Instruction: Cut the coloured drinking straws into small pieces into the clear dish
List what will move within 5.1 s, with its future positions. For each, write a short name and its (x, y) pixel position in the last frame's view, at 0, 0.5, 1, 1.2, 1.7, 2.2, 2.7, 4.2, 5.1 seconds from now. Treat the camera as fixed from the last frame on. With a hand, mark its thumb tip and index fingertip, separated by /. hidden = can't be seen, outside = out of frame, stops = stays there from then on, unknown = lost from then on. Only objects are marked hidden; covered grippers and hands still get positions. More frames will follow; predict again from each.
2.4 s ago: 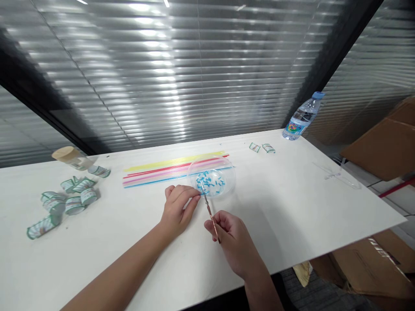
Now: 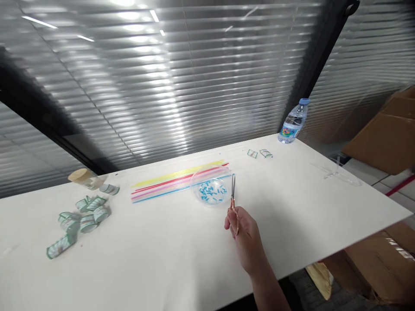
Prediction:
small rose-gold scissors: (233, 200) (234, 199) (261, 171) (247, 149) (229, 160) (229, 163) (232, 161) (243, 152) (243, 152)
right hand: (229, 210)/(229, 228) (231, 208)/(230, 226) (245, 179)/(246, 185) (238, 159)/(242, 161) (232, 166)/(234, 166) (232, 171)/(234, 169) (230, 170)/(233, 168) (233, 162)/(240, 159) (233, 162)/(240, 159)

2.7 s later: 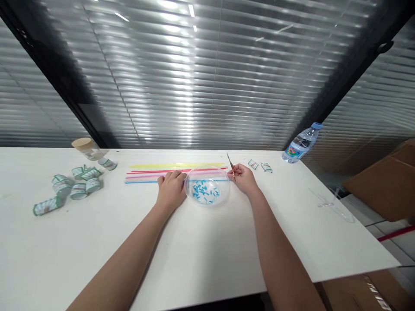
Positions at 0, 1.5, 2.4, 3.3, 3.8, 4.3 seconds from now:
small rose-gold scissors: (232, 167) (245, 161) (245, 160) (241, 160) (236, 165) (235, 163)
translucent white straw: hidden (190, 153) (186, 152) (183, 167) (177, 167) (173, 169)
left hand: (186, 183)/(187, 182) (180, 180)/(178, 163) (182, 180)/(180, 167) (178, 176)/(186, 163) (180, 175)/(181, 175) (172, 172)/(176, 167)
right hand: (228, 175)/(231, 173) (233, 167)/(240, 166) (233, 167)/(240, 166) (227, 172)/(235, 170) (223, 174)/(232, 170) (221, 169)/(231, 169)

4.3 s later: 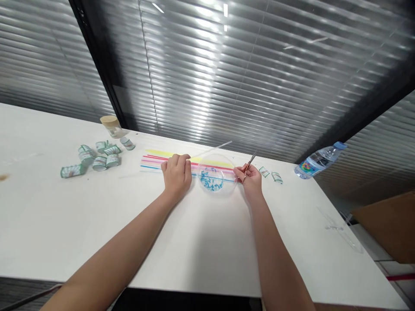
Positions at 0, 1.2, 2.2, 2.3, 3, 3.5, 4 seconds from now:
small rose-gold scissors: (248, 165) (247, 175) (251, 169) (255, 168) (279, 156) (269, 126) (270, 132)
translucent white straw: (188, 159) (181, 162) (182, 163) (182, 163) (181, 163) (180, 165) (177, 164)
left hand: (187, 162)/(191, 158) (194, 165)/(195, 167) (196, 165)/(197, 165) (196, 165)/(197, 165) stops
right hand: (234, 169)/(243, 170) (241, 184)/(244, 188) (246, 177)/(254, 176) (249, 176)/(262, 176) (264, 162)/(269, 168) (262, 124)/(269, 128) (278, 130)/(276, 134)

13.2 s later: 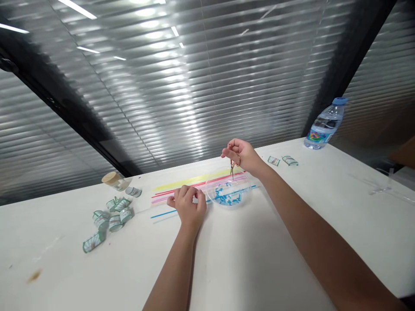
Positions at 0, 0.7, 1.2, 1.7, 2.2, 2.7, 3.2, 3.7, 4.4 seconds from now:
left hand: (197, 191)/(199, 199) (197, 191)/(199, 198) (197, 191)/(199, 197) (198, 188)/(201, 191) stops
right hand: (221, 149)/(230, 152) (222, 146)/(231, 152) (220, 148)/(231, 153) (218, 151)/(232, 155) (217, 151)/(233, 156) (228, 142)/(239, 148) (219, 148)/(231, 155) (218, 149)/(232, 155) (216, 154)/(231, 157)

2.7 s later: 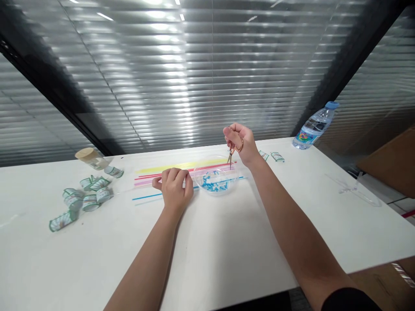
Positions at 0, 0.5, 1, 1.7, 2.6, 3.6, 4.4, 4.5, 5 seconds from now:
small rose-gold scissors: (231, 151) (222, 156) (223, 156) (223, 156) stops
right hand: (223, 128)/(232, 137) (212, 134)/(223, 143) (211, 135)/(224, 144) (208, 140)/(223, 146) (212, 134)/(223, 143) (208, 137)/(223, 146) (209, 135)/(222, 144) (209, 136)/(222, 144) (206, 140)/(221, 146)

